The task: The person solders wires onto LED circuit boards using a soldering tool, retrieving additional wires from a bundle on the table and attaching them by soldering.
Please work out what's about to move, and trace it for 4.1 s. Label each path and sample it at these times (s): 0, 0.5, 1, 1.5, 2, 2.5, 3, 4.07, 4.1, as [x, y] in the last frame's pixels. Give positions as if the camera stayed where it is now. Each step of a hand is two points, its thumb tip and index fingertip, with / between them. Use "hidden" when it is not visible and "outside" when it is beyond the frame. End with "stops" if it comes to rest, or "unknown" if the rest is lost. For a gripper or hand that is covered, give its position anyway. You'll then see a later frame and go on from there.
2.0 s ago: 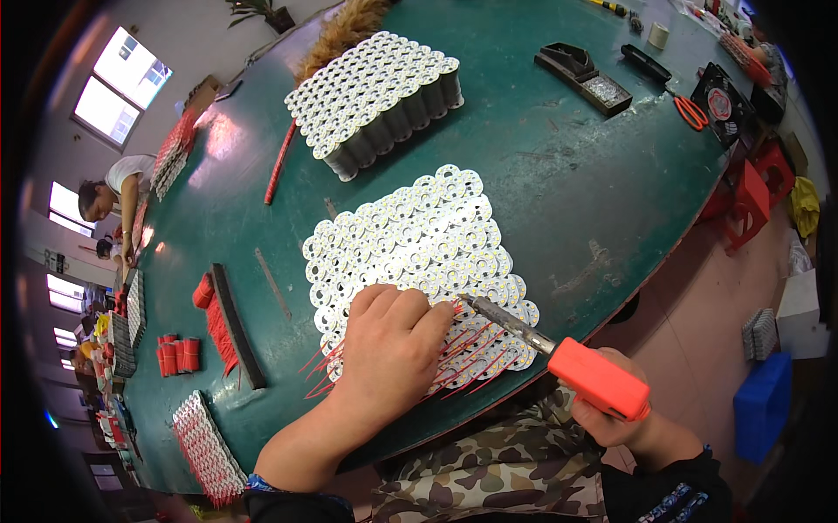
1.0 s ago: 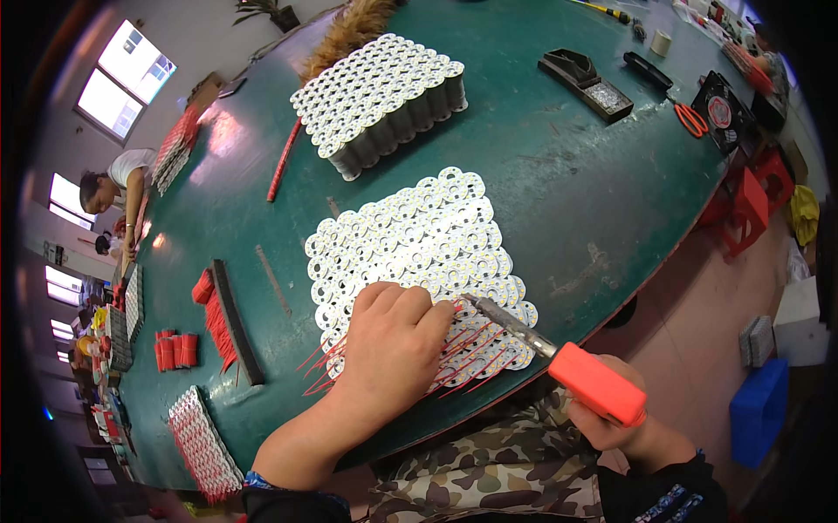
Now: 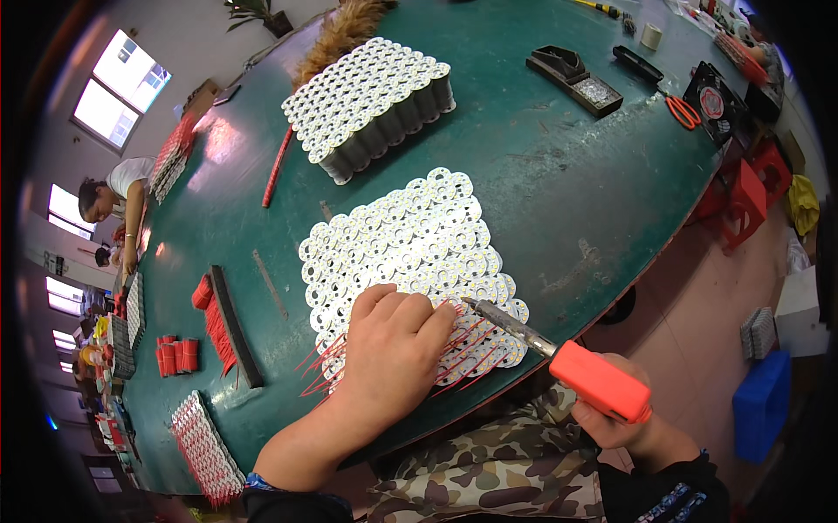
orange soldering gun: [584, 371] [579, 373] [578, 375] [592, 370] [609, 356] [593, 359] [588, 361] [603, 363] [605, 364]
small bunch of red wires: [453, 306] [452, 307] [452, 307] [453, 307] [461, 301] [469, 292] stops
left hand: [437, 329]/[449, 313] [439, 327]/[452, 314] [441, 329]/[452, 315] [438, 329]/[450, 315] [437, 321]/[451, 303] [450, 314]/[464, 301] stops
right hand: [567, 405]/[584, 362] [565, 408]/[579, 362] [566, 410]/[579, 362] [575, 409]/[592, 361] [589, 400]/[604, 352] [577, 397]/[592, 350] [572, 398]/[586, 350] [584, 399]/[606, 353] [585, 399]/[608, 353]

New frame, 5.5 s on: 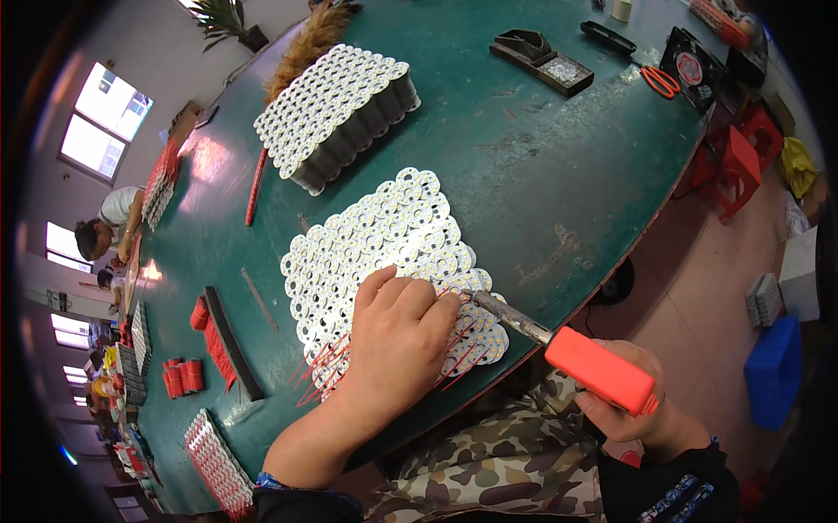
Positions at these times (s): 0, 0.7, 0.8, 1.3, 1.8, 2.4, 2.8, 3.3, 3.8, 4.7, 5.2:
orange soldering gun: [583, 360] [602, 345] [587, 344] [425, 356] [413, 357] [402, 363] [402, 365] [423, 353] [484, 333] [492, 348] [491, 349]
small bunch of red wires: [457, 294] [372, 294] [316, 301] [315, 325] [314, 327] [314, 327] [315, 328] [313, 327] [297, 345] stops
left hand: [444, 315]/[455, 302] [354, 312]/[358, 302] [306, 315]/[306, 305] [310, 340]/[306, 332] [307, 347]/[309, 334] [309, 347]/[310, 334] [311, 346]/[310, 333] [310, 347]/[310, 332] [233, 383]/[221, 369] [238, 356]/[222, 338] [229, 361]/[223, 354]
right hand: [573, 398]/[586, 347] [584, 395]/[578, 355] [569, 398]/[561, 354] [429, 406]/[407, 370] [424, 408]/[399, 366] [417, 407]/[387, 358] [420, 408]/[386, 357] [428, 402]/[407, 363] [492, 385]/[468, 354] [499, 398]/[485, 362] [498, 399]/[484, 364]

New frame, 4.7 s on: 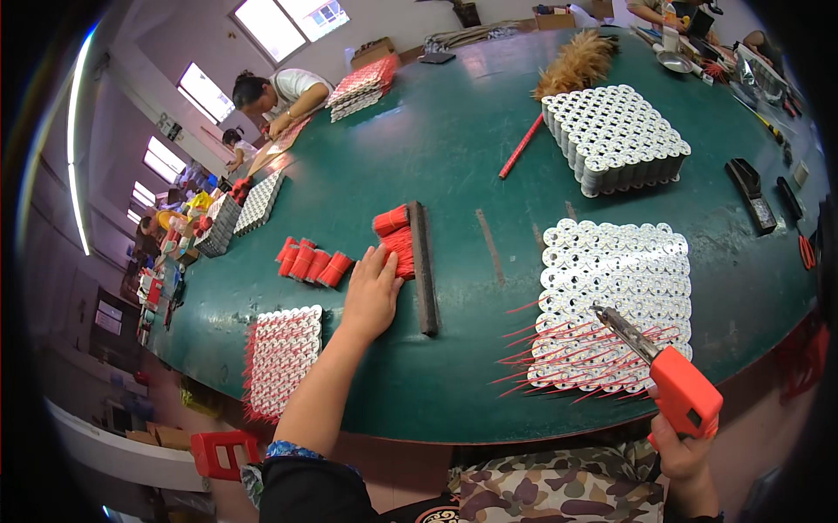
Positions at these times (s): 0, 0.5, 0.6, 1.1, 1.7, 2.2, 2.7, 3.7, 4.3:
left hand: [397, 281]/[393, 255] [390, 280]/[388, 270] [390, 278]/[390, 271] [386, 285]/[389, 278] [385, 282]/[395, 264] [385, 280]/[387, 276] [380, 281]/[382, 278] [384, 284]/[389, 278] [376, 286]/[379, 284]
right hand: [660, 421]/[668, 389] [658, 422]/[665, 390] [657, 422]/[666, 390] [653, 428]/[662, 396] [652, 432]/[669, 396] [651, 435]/[669, 399] [653, 435]/[671, 400] stops

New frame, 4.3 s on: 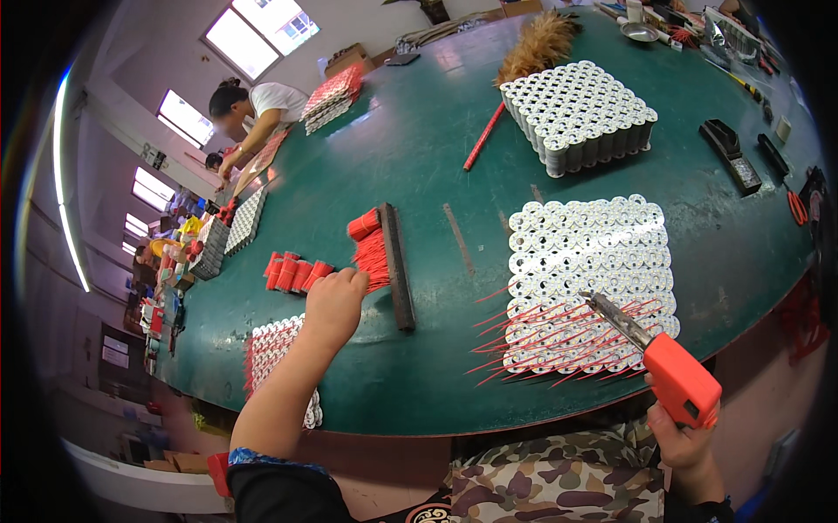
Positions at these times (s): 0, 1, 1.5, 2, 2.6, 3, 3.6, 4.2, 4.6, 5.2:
orange soldering gun: [672, 369] [703, 332] [634, 296] [628, 300] [625, 313] [663, 303] [668, 308] [611, 340] [669, 306] [704, 297]
small bunch of red wires: [364, 277] [454, 304] [600, 354] [603, 356] [604, 362] [600, 358] [605, 353] [600, 362] [597, 367] [603, 289]
left hand: [355, 290]/[358, 287] [446, 310]/[454, 309] [593, 362]/[597, 374] [593, 364]/[600, 376] [599, 376]/[603, 383] [592, 365]/[595, 380] [596, 358]/[605, 374] [600, 381]/[606, 384] [589, 381]/[589, 382] [600, 299]/[620, 299]
right hand: [650, 419]/[664, 378] [703, 377]/[672, 360] [603, 362]/[622, 304] [605, 364]/[619, 302] [607, 370]/[628, 298] [621, 363]/[639, 306] [624, 366]/[630, 322] [607, 378]/[635, 298] [636, 349]/[663, 300] [646, 331]/[653, 327]

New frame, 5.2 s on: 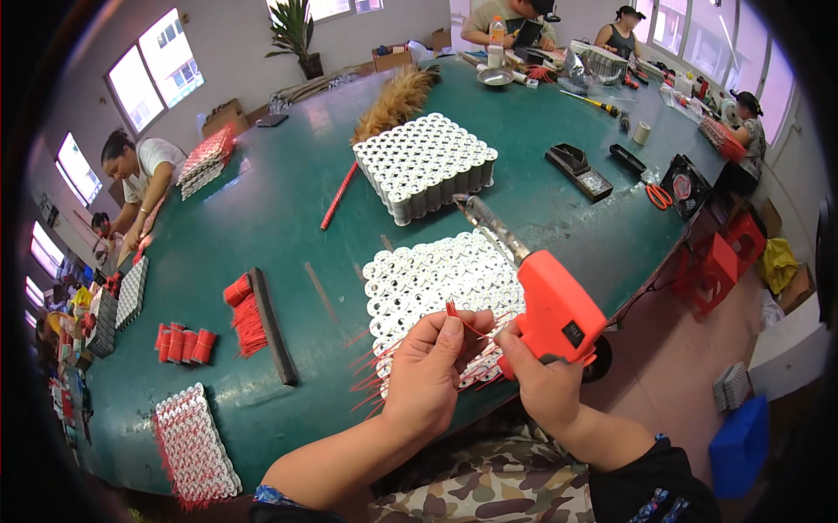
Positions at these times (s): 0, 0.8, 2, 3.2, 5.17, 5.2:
orange soldering gun: [553, 297] [520, 299] [527, 318] [491, 358] [505, 352] [507, 351]
small bunch of red wires: [452, 312] [483, 354] [370, 329] [384, 337] stops
left hand: [450, 321]/[470, 317] [477, 358]/[490, 368] [364, 338]/[366, 333] [370, 352]/[375, 338] stops
right hand: [502, 339]/[509, 334] [488, 355]/[490, 337] [515, 376]/[503, 334] [495, 398]/[485, 368] [502, 392]/[491, 360] [503, 389]/[493, 359]

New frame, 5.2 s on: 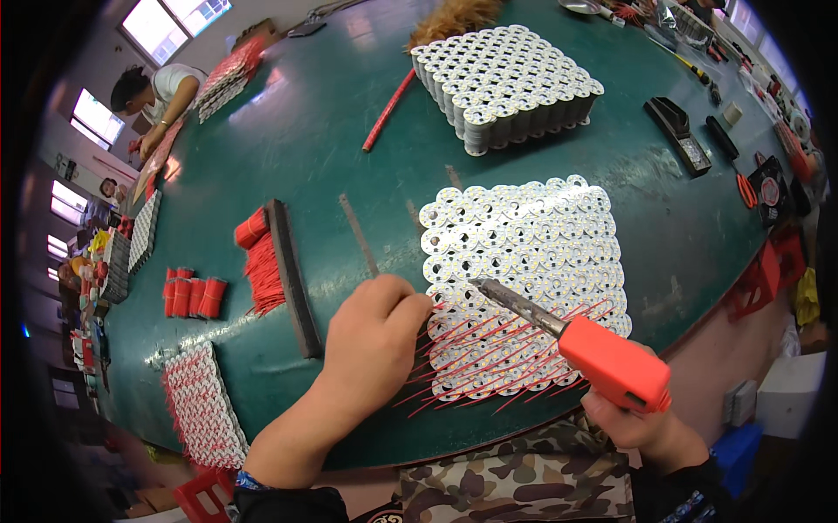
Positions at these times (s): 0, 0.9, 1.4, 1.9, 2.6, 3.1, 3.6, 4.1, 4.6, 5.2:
orange soldering gun: [597, 354] [580, 356] [576, 362] [593, 361] [595, 367] [588, 368] [586, 369] [601, 365] [612, 358] [598, 360]
small bunch of red wires: [435, 306] [460, 294] [461, 295] [462, 296] [470, 299] [465, 298] [465, 298] [467, 297] [489, 287] [488, 290]
left hand: [419, 318]/[426, 304] [440, 315]/[451, 301] [440, 318]/[448, 303] [441, 318]/[446, 307] [447, 319]/[462, 306] [448, 320]/[462, 309] [446, 321]/[462, 309] [450, 318]/[463, 309] [467, 305]/[480, 297] [468, 306]/[481, 296]
right hand: [580, 400]/[581, 363] [571, 399]/[582, 345] [572, 404]/[576, 353] [578, 403]/[580, 357] [582, 407]/[589, 364] [577, 409]/[588, 358] [578, 410]/[588, 358] [587, 406]/[597, 364] [599, 396]/[612, 358] [588, 401]/[603, 347]

